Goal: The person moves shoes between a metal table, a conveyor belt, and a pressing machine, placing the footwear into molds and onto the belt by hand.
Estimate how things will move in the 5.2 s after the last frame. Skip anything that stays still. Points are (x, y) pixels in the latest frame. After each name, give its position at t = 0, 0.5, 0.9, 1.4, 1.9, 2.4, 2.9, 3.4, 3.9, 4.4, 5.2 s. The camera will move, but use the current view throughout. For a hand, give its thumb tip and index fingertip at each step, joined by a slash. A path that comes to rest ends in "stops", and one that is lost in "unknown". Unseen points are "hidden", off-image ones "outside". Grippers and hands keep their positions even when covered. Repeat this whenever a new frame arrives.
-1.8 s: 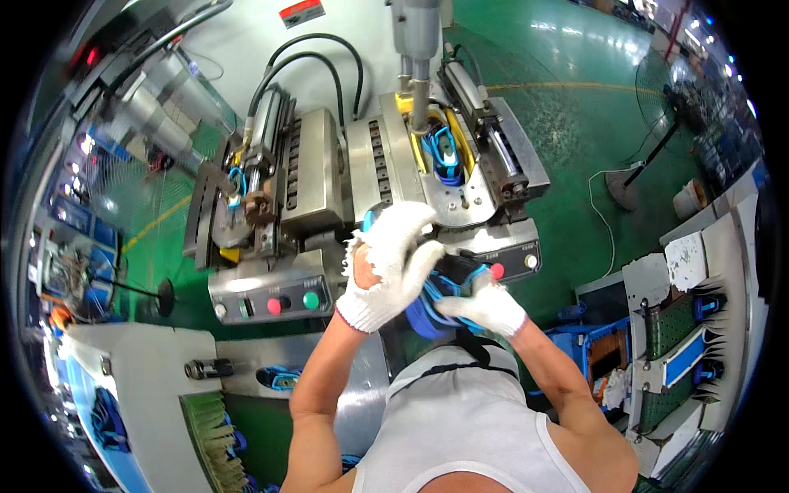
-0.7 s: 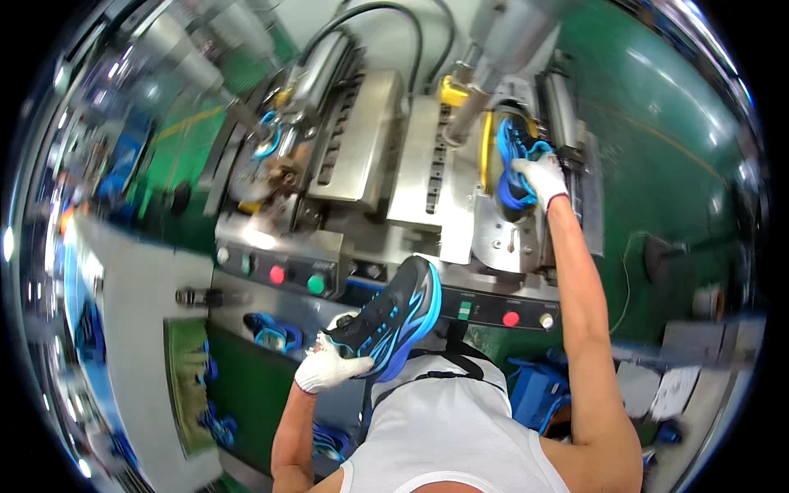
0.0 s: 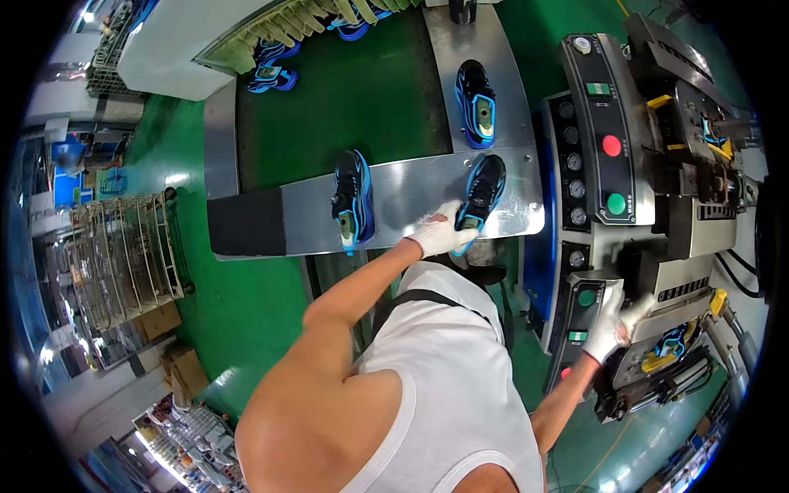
black and blue sneaker: (478, 201) (471, 194) (482, 199) (512, 291) outside outside hidden hidden hidden hidden hidden
black and blue sneaker: (353, 200) (353, 200) (353, 200) (417, 189) (485, 455) outside hidden hidden hidden hidden hidden
black and blue sneaker: hidden hidden hidden hidden hidden hidden hidden (382, 22) (377, 35) (377, 38) (394, 74)
left hand: (471, 233)/(459, 208) (347, 209)/(355, 203) (358, 216)/(337, 181) (391, 221)/(389, 191) (465, 421)/(492, 408) outside/(438, 492) (507, 250)/(500, 237) (364, 44)/(363, 25) (381, 58)/(378, 52) (378, 46)/(383, 28) (393, 74)/(394, 63)
right hand: (621, 288)/(649, 294) (467, 241)/(508, 223) (466, 227)/(482, 230) (474, 315)/(486, 308) (422, 465)/(425, 465) outside/(367, 492) (476, 377)/(493, 379) (489, 336)/(498, 342) (506, 317)/(515, 322) (500, 315)/(517, 314) (464, 215)/(489, 201)

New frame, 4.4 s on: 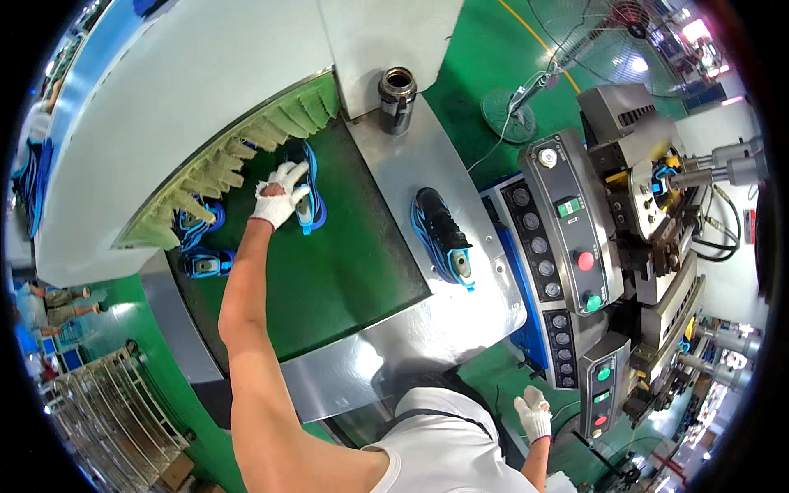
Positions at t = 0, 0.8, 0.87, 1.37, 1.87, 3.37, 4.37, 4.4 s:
black and blue sneaker: (663, 179) (663, 179) (663, 179) (663, 179) (647, 184) (341, 374) (345, 383) (345, 383)
black and blue sneaker: (304, 187) (343, 235) (343, 239) (563, 334) (663, 373) (632, 171) (670, 182) (670, 182)
black and blue sneaker: (207, 263) (207, 263) (207, 263) (207, 263) (207, 263) (207, 263) (222, 285) (230, 291)
left hand: (305, 191)/(304, 165) (338, 228)/(333, 210) (339, 225)/(335, 216) (546, 344)/(550, 330) (648, 192)/(654, 157) (351, 373)/(330, 375) (210, 277)/(210, 274) (214, 280)/(215, 276)
right hand: (517, 401)/(529, 389) (476, 372)/(488, 343) (485, 374)/(496, 347) (515, 356)/(518, 323) (637, 407)/(637, 369) (639, 155)/(635, 161) (504, 342)/(525, 313) (489, 342)/(509, 310)

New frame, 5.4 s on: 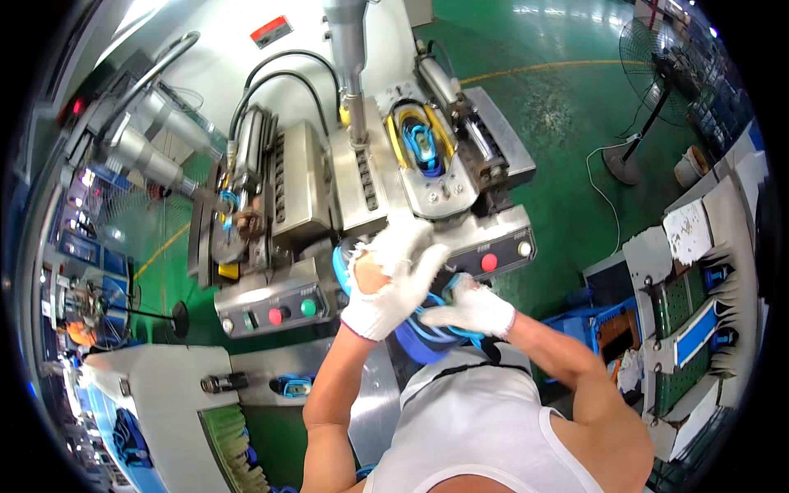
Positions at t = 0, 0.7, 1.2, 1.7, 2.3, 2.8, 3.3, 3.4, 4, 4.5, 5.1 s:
black and blue sneaker: (420, 144) (417, 139) (370, 336) (362, 419) (358, 420) (337, 396) (339, 366) (339, 366) (309, 364) (303, 362) (303, 362)
black and blue sneaker: (413, 311) (539, 258) (418, 136) (435, 129) (424, 122) stops
black and blue sneaker: hidden hidden hidden (251, 447) (251, 447) (251, 447) (251, 447) (251, 447) (251, 447) (262, 441) (317, 436)
left hand: (437, 252)/(428, 233) (417, 129)/(413, 133) (365, 375)/(339, 364) (380, 413)/(373, 434) (350, 411)/(348, 411) (306, 375)/(324, 379) (312, 374)/(291, 386) (312, 369)/(292, 387) (274, 420)/(264, 420) (267, 441)/(258, 442) (321, 455)/(311, 441)
right hand: (424, 320)/(429, 288) (551, 298)/(566, 299) (420, 131)/(425, 125) (425, 130)/(434, 118) (383, 372)/(366, 329) (366, 409)/(344, 378) (366, 378)/(362, 346) (367, 375)/(361, 349) (337, 363)/(344, 335) (482, 347)/(476, 326) (345, 406)/(353, 397)

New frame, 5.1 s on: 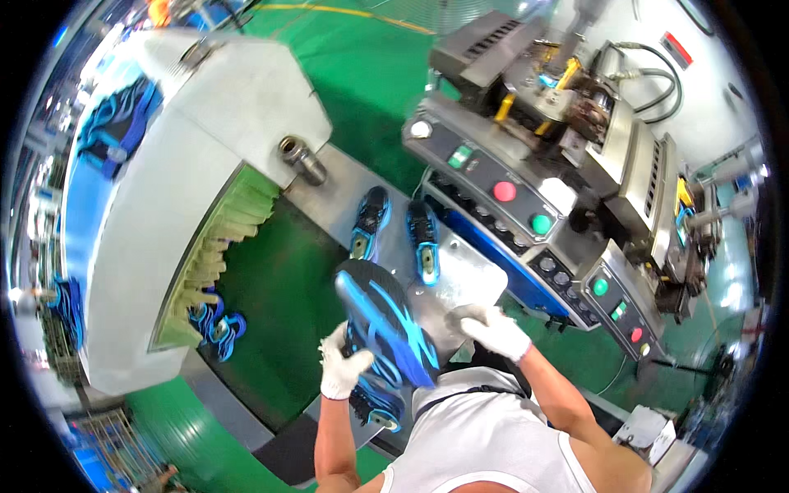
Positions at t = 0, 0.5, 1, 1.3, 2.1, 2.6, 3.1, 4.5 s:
black and blue sneaker: (551, 79) (551, 79) (551, 79) (551, 79) (551, 79) (532, 90) (515, 115) (382, 246)
black and blue sneaker: (385, 325) (607, 247) (641, 244) (645, 242) (623, 233) (617, 265) (582, 128) (550, 81)
left hand: (372, 350)/(365, 322) (497, 240)/(488, 211) (513, 247)/(505, 222) (503, 283)/(493, 263) (538, 160)/(548, 139) (530, 98)/(527, 78) (480, 149)/(470, 115) (398, 262)/(371, 249)
right hand: (459, 327)/(454, 319) (618, 273)/(603, 241) (643, 292)/(633, 256) (625, 316)/(640, 286) (624, 286)/(628, 278) (621, 303)/(618, 306) (595, 151)/(590, 146) (519, 234)/(510, 205)

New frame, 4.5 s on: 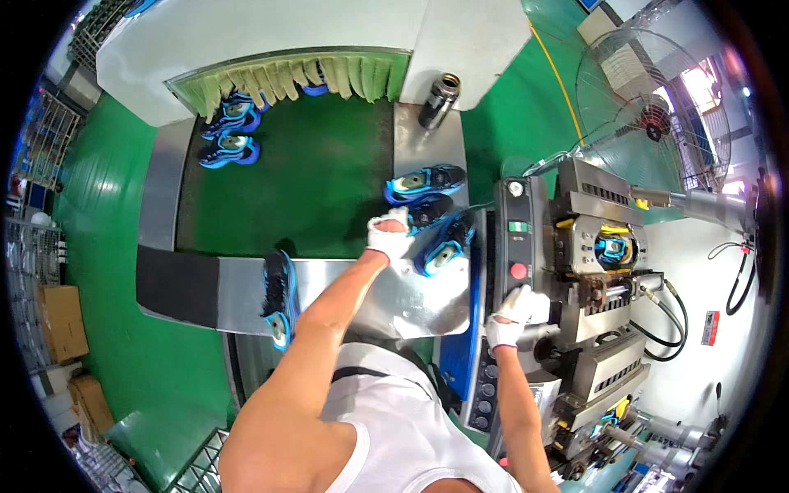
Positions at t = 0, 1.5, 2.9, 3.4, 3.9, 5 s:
black and blue sneaker: (280, 297) (280, 297) (280, 297) (280, 297) (280, 297) (420, 485)
black and blue sneaker: (419, 216) (404, 227) stops
black and blue sneaker: (610, 419) (610, 419) (553, 401) (408, 328) (407, 326) outside
black and blue sneaker: (229, 152) (474, 342) (588, 437) (578, 404) (601, 413) (601, 413)
left hand: (412, 238)/(405, 208) (469, 391)/(491, 380) (514, 398)/(517, 366) (380, 345)/(367, 320) (381, 354)/(378, 325) (390, 464)/(423, 459)
right hand: (502, 312)/(520, 287) (430, 376)/(445, 363) (579, 434)/(579, 433) (581, 388)/(579, 391) (493, 379)/(524, 370) outside

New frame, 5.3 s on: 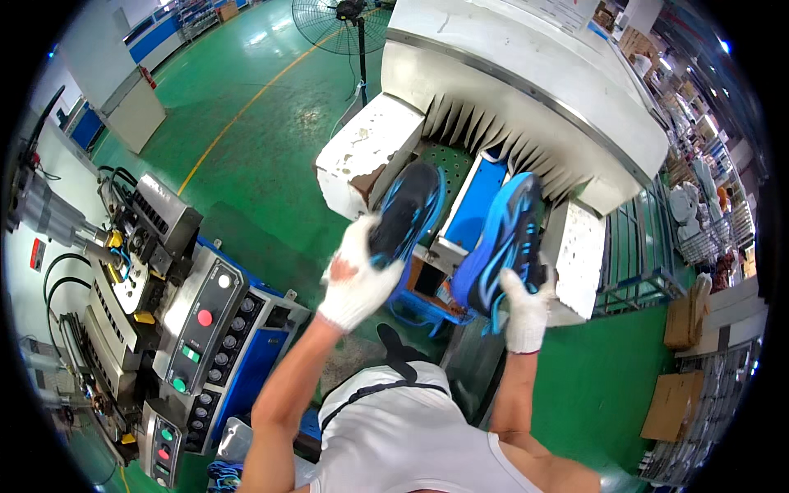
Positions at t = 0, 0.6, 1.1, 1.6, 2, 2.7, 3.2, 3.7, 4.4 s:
black and blue sneaker: (404, 216) (418, 145) (418, 145) (418, 145) (418, 145) (418, 145) hidden hidden hidden
black and blue sneaker: (505, 250) (517, 181) (517, 181) (517, 181) (517, 181) (517, 181) hidden hidden hidden
black and blue sneaker: (95, 401) (95, 401) (95, 401) (95, 401) (95, 401) (95, 401) (95, 401) (105, 389) (117, 450)
black and blue sneaker: outside outside outside outside outside (182, 477) (167, 381) (167, 370) (114, 402)
left hand: (396, 260)/(374, 221) (431, 231)/(423, 207) outside outside outside (176, 463)/(165, 457) (123, 432)/(111, 427) (122, 399)/(106, 392) (134, 458)/(122, 461)
right hand: (504, 275)/(533, 254) (477, 174)/(490, 159) (319, 341)/(311, 323) (321, 328)/(320, 314) (258, 423)/(245, 413) (206, 470)/(195, 460) (178, 364)/(177, 366) (171, 352)/(180, 359) (120, 391)/(119, 384)

